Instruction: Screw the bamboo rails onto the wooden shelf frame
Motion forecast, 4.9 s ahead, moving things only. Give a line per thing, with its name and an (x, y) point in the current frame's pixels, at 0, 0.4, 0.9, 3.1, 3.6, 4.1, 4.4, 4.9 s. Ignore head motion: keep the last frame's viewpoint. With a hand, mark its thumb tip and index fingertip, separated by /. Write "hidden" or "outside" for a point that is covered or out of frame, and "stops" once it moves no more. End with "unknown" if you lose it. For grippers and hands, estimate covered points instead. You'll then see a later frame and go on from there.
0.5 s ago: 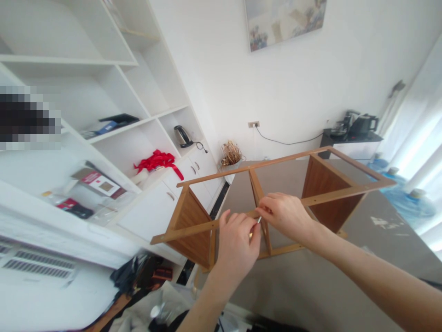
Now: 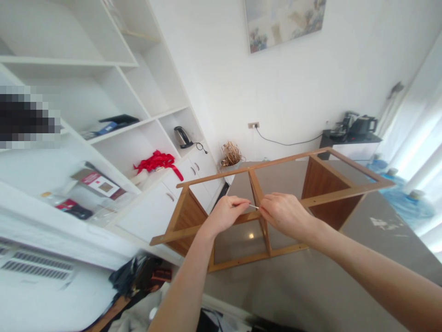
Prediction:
small silver hex key: (254, 207) (260, 198) (258, 201) hidden hidden hidden (258, 219) (260, 215)
left hand: (249, 204)/(254, 207) (261, 194)/(263, 197) (255, 198)/(259, 204) (254, 214)/(257, 221) (263, 230)/(256, 230) (267, 236)/(256, 234) (257, 224)/(260, 232) (255, 216)/(259, 216)

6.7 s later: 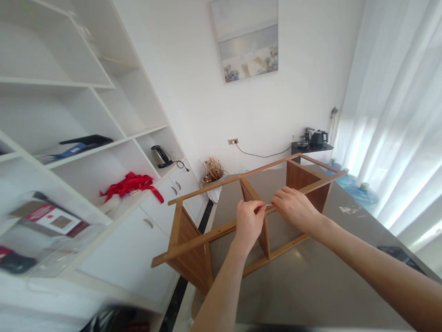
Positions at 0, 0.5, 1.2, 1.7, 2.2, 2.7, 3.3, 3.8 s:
small silver hex key: (268, 205) (264, 214) hidden hidden (270, 205) (262, 218) (258, 206) (261, 202)
left hand: (264, 207)/(268, 209) (264, 210)/(267, 209) (261, 207)/(260, 216) (264, 206)/(267, 210) (265, 206)/(269, 206) (264, 208)/(269, 208) (255, 206)/(260, 208) (252, 209)/(253, 216)
right hand: (274, 204)/(277, 208) (268, 219)/(269, 220) (267, 208)/(263, 210) (265, 203)/(258, 202) (276, 206)/(274, 209) (267, 216)/(268, 221) (260, 205)/(265, 208) (262, 200)/(266, 203)

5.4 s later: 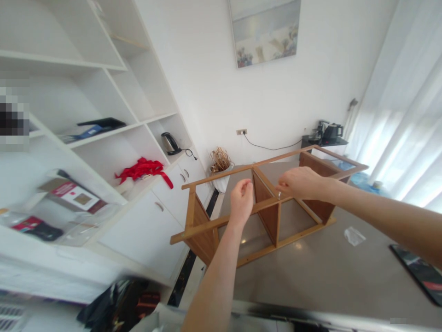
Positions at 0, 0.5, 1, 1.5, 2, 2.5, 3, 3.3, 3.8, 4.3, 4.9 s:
small silver hex key: (279, 192) (275, 192) (278, 203) (276, 199) (275, 195) (272, 171) (251, 159) (251, 163) stops
left hand: (249, 184)/(251, 181) (269, 198)/(270, 204) (276, 205)/(276, 205) (279, 204)/(274, 204) (281, 203)/(274, 205) (279, 201)/(278, 201) (254, 166)/(253, 168) (251, 171)/(251, 168) (248, 164)/(250, 169) stops
right hand: (278, 188)/(285, 192) (277, 192)/(282, 194) (280, 198)/(284, 204) (281, 196)/(283, 200) (282, 190)/(281, 197) (279, 168)/(276, 172) (258, 159)/(256, 161) (256, 160)/(255, 163) stops

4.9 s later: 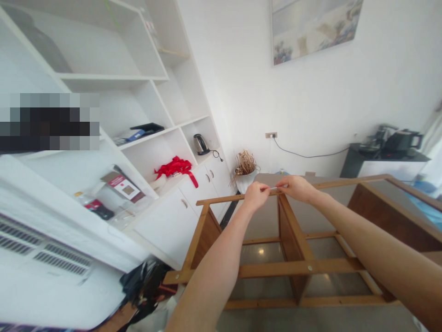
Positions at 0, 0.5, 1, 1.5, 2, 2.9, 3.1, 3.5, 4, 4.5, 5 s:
small silver hex key: (274, 188) (274, 188) (274, 188) (274, 189) (278, 178) (281, 181) stops
left hand: (268, 190)/(271, 192) (268, 189)/(270, 192) (269, 189)/(271, 194) (269, 189)/(270, 194) (275, 184)/(277, 185) (280, 185)/(282, 188) (280, 185)/(281, 190) (280, 186)/(281, 192) (281, 183)/(283, 185) (281, 184)/(284, 187) (281, 186)/(284, 189)
right hand: (280, 188)/(277, 189) (279, 188)/(278, 190) (280, 187)/(278, 188) (281, 188)/(279, 190) (282, 177)/(279, 178) (283, 178)/(281, 179) (284, 177)/(281, 179) (282, 179)/(280, 181) (282, 179)/(281, 183) (285, 179)/(286, 184) (283, 179)/(286, 184)

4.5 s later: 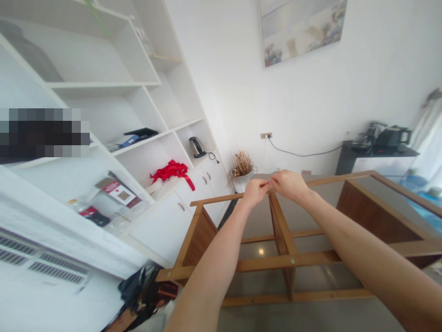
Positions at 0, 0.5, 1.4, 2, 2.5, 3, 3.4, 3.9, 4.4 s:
wooden shelf frame with bamboo rails: (282, 244) (282, 244) (282, 244) (282, 244) (290, 239) (279, 227) (278, 231) (268, 225) (268, 225)
small silver hex key: (269, 183) (269, 183) (268, 185) hidden hidden hidden (371, 296) (307, 302) (274, 295)
left hand: (270, 184)/(273, 187) (270, 186)/(273, 189) (260, 189)/(268, 187) (279, 204)/(287, 203) (332, 257)/(321, 251) (321, 266)/(334, 241) (324, 284)/(326, 281) (292, 290)/(292, 287) (275, 287)/(270, 284)
right hand: (273, 180)/(274, 185) (271, 180)/(274, 185) (268, 180)/(274, 185) (312, 197)/(316, 203) unknown

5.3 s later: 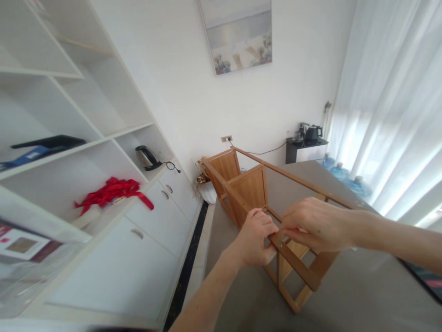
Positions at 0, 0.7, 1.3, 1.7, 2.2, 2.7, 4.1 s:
left hand: (275, 247)/(271, 245) (268, 243)/(280, 234) (281, 240)/(282, 250) (283, 240)/(285, 249) (284, 242)/(288, 248) (284, 242)/(285, 251) (273, 246)/(280, 240)
right hand: (289, 234)/(297, 243) (287, 237)/(298, 246) (282, 236)/(295, 244) (290, 232)/(284, 241) (288, 237)/(290, 238) (289, 231)/(303, 239) (281, 228)/(300, 251)

